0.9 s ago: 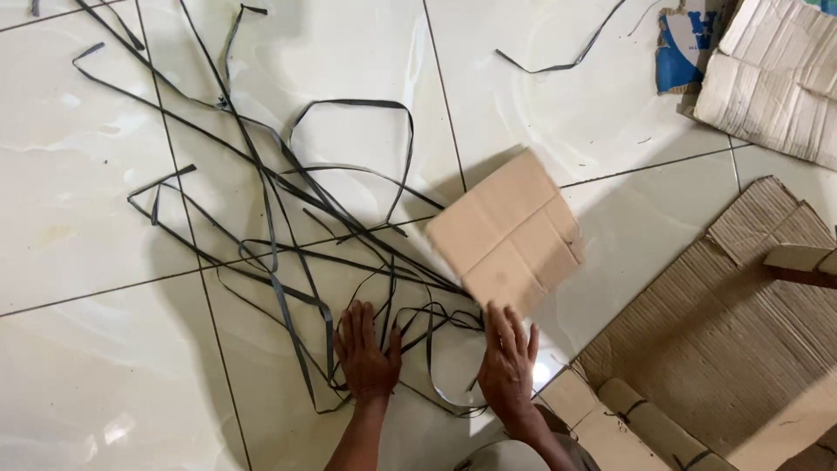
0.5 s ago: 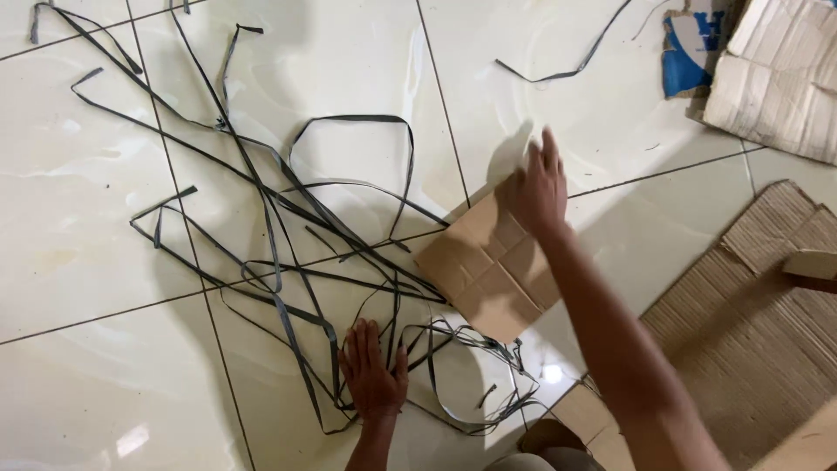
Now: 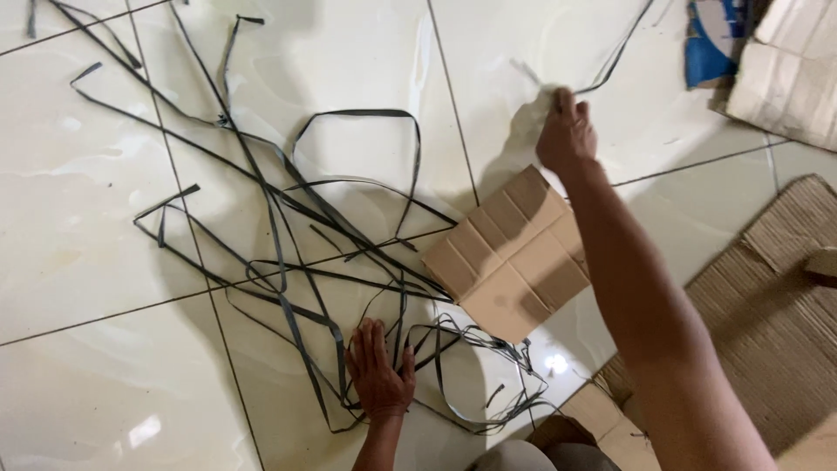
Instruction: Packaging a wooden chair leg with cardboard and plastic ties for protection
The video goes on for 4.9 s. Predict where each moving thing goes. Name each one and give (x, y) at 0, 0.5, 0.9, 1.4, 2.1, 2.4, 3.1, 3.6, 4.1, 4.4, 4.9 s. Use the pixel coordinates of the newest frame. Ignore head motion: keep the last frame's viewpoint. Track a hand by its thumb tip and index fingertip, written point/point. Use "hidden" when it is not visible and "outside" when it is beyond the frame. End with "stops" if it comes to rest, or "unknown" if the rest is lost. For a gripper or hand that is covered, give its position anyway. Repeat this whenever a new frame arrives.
black plastic tie strip: (600, 84) (589, 290) (609, 392) outside outside outside outside outside outside outside outside
left hand: (408, 348)/(378, 323) (409, 347)/(378, 322) (404, 341)/(370, 316) (402, 337)/(367, 317) (477, 366)/(471, 347) outside outside outside/(668, 466) (728, 432)/(797, 453) (721, 428)/(761, 432) (742, 463)/(753, 450)
right hand: (553, 123)/(547, 94) (557, 326)/(568, 314) (574, 409)/(584, 406) outside outside outside outside outside outside outside outside

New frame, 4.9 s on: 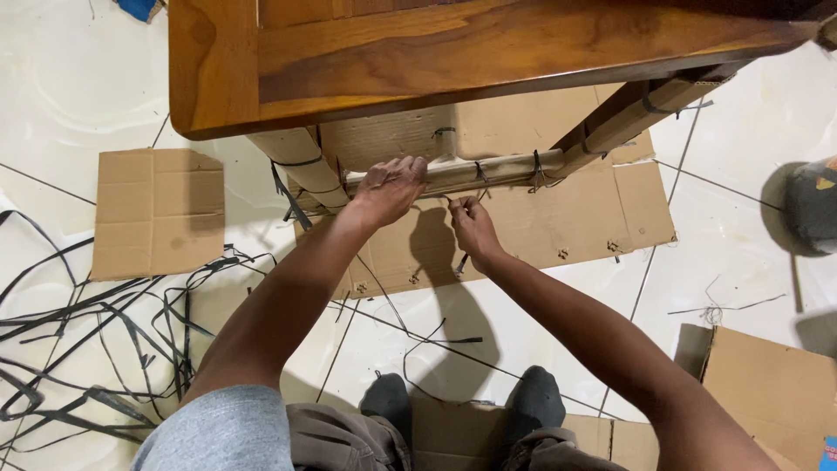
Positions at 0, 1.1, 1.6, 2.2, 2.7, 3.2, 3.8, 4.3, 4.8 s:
black plastic tie strip: (454, 205) (435, 202) (428, 180) (433, 168) (427, 168) (423, 172) stops
left hand: (424, 187)/(416, 174) (422, 167)/(419, 162) (425, 150)/(417, 129) (426, 154)/(427, 151) (426, 165)/(428, 166) (416, 155)/(421, 154) (424, 152)/(422, 152) (421, 155)/(420, 154) (428, 169)/(427, 167)
right hand: (456, 202)/(453, 208) (437, 194)/(447, 200) (432, 206)/(424, 209) (440, 186)/(438, 206) (437, 131)/(429, 141) (441, 171)/(439, 188) (425, 188)/(420, 196) (425, 204)/(421, 208) (435, 198)/(437, 199)

